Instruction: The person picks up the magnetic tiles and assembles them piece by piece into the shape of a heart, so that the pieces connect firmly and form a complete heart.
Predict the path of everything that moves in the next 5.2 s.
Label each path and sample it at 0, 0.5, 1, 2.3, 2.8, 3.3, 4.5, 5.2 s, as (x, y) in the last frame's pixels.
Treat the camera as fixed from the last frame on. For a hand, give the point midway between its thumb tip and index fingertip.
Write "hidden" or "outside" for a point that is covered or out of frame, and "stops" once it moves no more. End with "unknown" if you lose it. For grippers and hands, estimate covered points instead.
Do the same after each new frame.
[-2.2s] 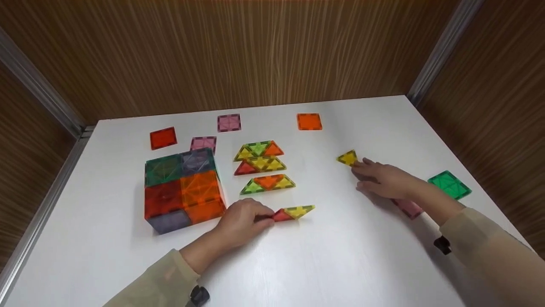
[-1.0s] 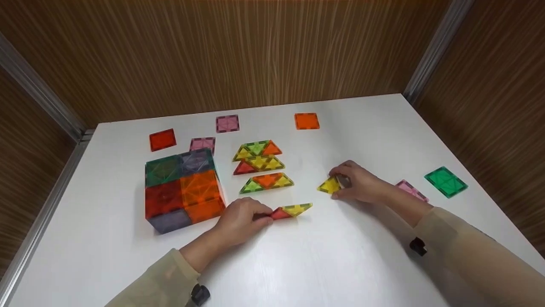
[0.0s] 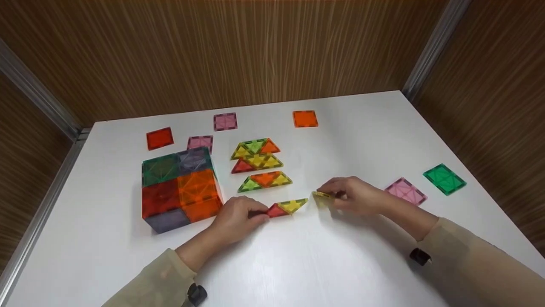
yellow triangle tile: (322, 198) (310, 203) (305, 204) (298, 198) (295, 203) stops
red and yellow triangle tile pair: (285, 208) (285, 207) (283, 207) (275, 202) (273, 206) stops
pink square tile: (406, 193) (406, 193) (406, 193) (406, 193) (406, 193) (406, 193) (406, 193) (392, 195)
left hand: (275, 213) (274, 213) (274, 212) (266, 206) (264, 209) (268, 206) stops
right hand: (329, 196) (322, 204) (315, 204) (308, 198) (306, 204) (306, 204) (384, 179) (391, 181)

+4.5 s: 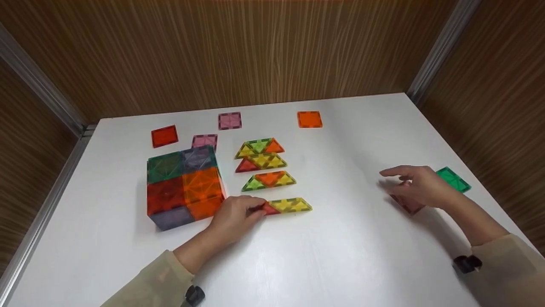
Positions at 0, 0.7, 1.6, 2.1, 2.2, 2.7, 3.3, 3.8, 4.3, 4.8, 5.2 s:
red and yellow triangle tile pair: (278, 206) (278, 206) (278, 207) (274, 202) (275, 201) (272, 200) (272, 201) (271, 202) (278, 206) (288, 214) (287, 215)
pink square tile: (409, 202) (399, 196) (348, 198) (327, 187) (321, 187) (302, 184) (297, 185) (295, 185) (302, 187) (314, 194) (313, 195)
light green triangle tile: (253, 184) (253, 184) (253, 184) (253, 184) (253, 184) (253, 184) (254, 184) (255, 183) (262, 183) (271, 186) (271, 188)
orange triangle tile: (269, 178) (269, 178) (269, 178) (269, 178) (269, 178) (269, 178) (269, 175) (270, 176) (277, 178) (287, 183) (287, 183)
yellow triangle tile: (285, 179) (285, 179) (285, 179) (285, 179) (285, 179) (285, 179) (284, 176) (284, 176) (292, 180) (302, 184) (301, 185)
left hand: (272, 206) (273, 206) (272, 206) (270, 201) (269, 201) (267, 200) (266, 200) (267, 202) (273, 206) (282, 214) (276, 208)
right hand: (388, 181) (395, 183) (346, 194) (327, 182) (320, 181) (303, 181) (298, 184) (296, 184) (303, 188) (313, 194) (312, 195)

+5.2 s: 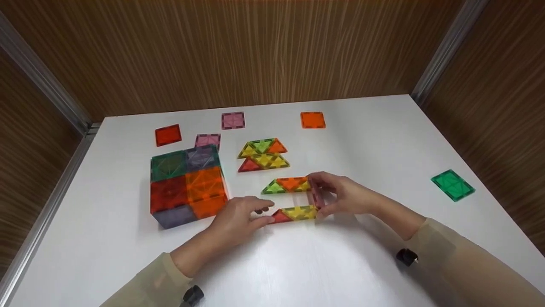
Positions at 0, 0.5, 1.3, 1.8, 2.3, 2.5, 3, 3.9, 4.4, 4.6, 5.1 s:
red square tile: (168, 135) (168, 135) (168, 135) (160, 137) (143, 153) (139, 157) (139, 160) (148, 140) (248, 181) (265, 196) (273, 203)
light green triangle tile: (273, 188) (275, 188) (275, 188) (275, 188) (275, 188) (275, 188) (275, 188) (275, 188) (275, 188) (275, 188) (284, 192)
left hand: (279, 208) (185, 128) (160, 145) (166, 151) (148, 162) (145, 159) (146, 158) (158, 145) (257, 182) (273, 196) (282, 202)

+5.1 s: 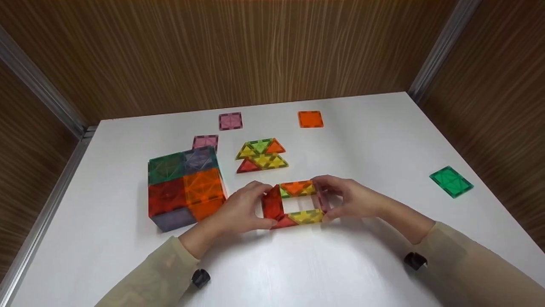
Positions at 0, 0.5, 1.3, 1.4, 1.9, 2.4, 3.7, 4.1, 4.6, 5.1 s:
green square tile: (451, 182) (451, 182) (451, 182) (451, 182) (451, 182) (446, 180) (356, 176) (307, 191) (296, 198) (295, 197)
right hand: (320, 199) (318, 198) (361, 172) (378, 166) (433, 162) (440, 168) (350, 173) (300, 189) (290, 195) (295, 194)

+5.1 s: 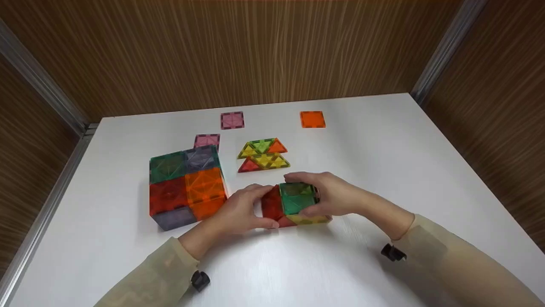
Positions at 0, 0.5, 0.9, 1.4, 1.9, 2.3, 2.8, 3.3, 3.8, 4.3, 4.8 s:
red and yellow triangle tile pair: (293, 220) (293, 220) (293, 220) (293, 220) (294, 224) hidden hidden hidden hidden (280, 222) (281, 221)
pink square tile: (323, 201) (323, 201) (322, 199) (321, 201) (323, 204) (324, 208) (324, 213) (323, 217) stops
red square tile: (272, 204) (271, 204) (271, 203) (271, 203) (272, 207) (271, 210) (270, 214) (269, 220) stops
green square tile: (297, 198) (298, 197) (298, 197) (299, 198) (300, 203) (299, 210) (299, 216) (298, 226) (295, 235) stops
light green triangle tile: hidden hidden hidden hidden hidden hidden (282, 194) (279, 201) (277, 211) (294, 219) (294, 219)
orange triangle tile: hidden hidden hidden hidden hidden hidden (298, 195) (297, 203) (295, 217) hidden hidden
yellow triangle tile: hidden hidden hidden hidden hidden hidden hidden (313, 200) (312, 208) (319, 212) (317, 212)
left hand: (282, 203) (282, 203) (281, 203) (282, 203) (283, 205) (282, 208) (282, 212) (279, 213) (276, 217) (275, 212) (280, 207)
right hand: (297, 194) (309, 193) (315, 195) (320, 200) (322, 205) (322, 207) (322, 208) (320, 209) (319, 210) (325, 211) (316, 211)

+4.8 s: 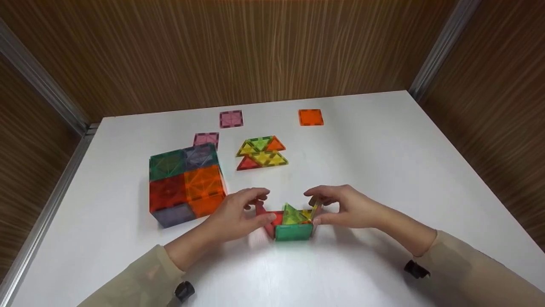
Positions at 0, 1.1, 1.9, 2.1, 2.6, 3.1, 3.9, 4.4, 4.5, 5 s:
red square tile: (265, 218) (265, 220) (274, 229) (276, 237) stops
green square tile: (294, 232) (294, 233) (304, 233) stops
light green triangle tile: (291, 215) (291, 216) (294, 218) (295, 222) (295, 221) (295, 221) (288, 215) (282, 207) (281, 208) (286, 211)
left hand: (277, 204) (282, 212) (285, 218) (287, 214) (290, 199) (293, 215) (288, 204) (282, 198) (282, 199) (287, 202)

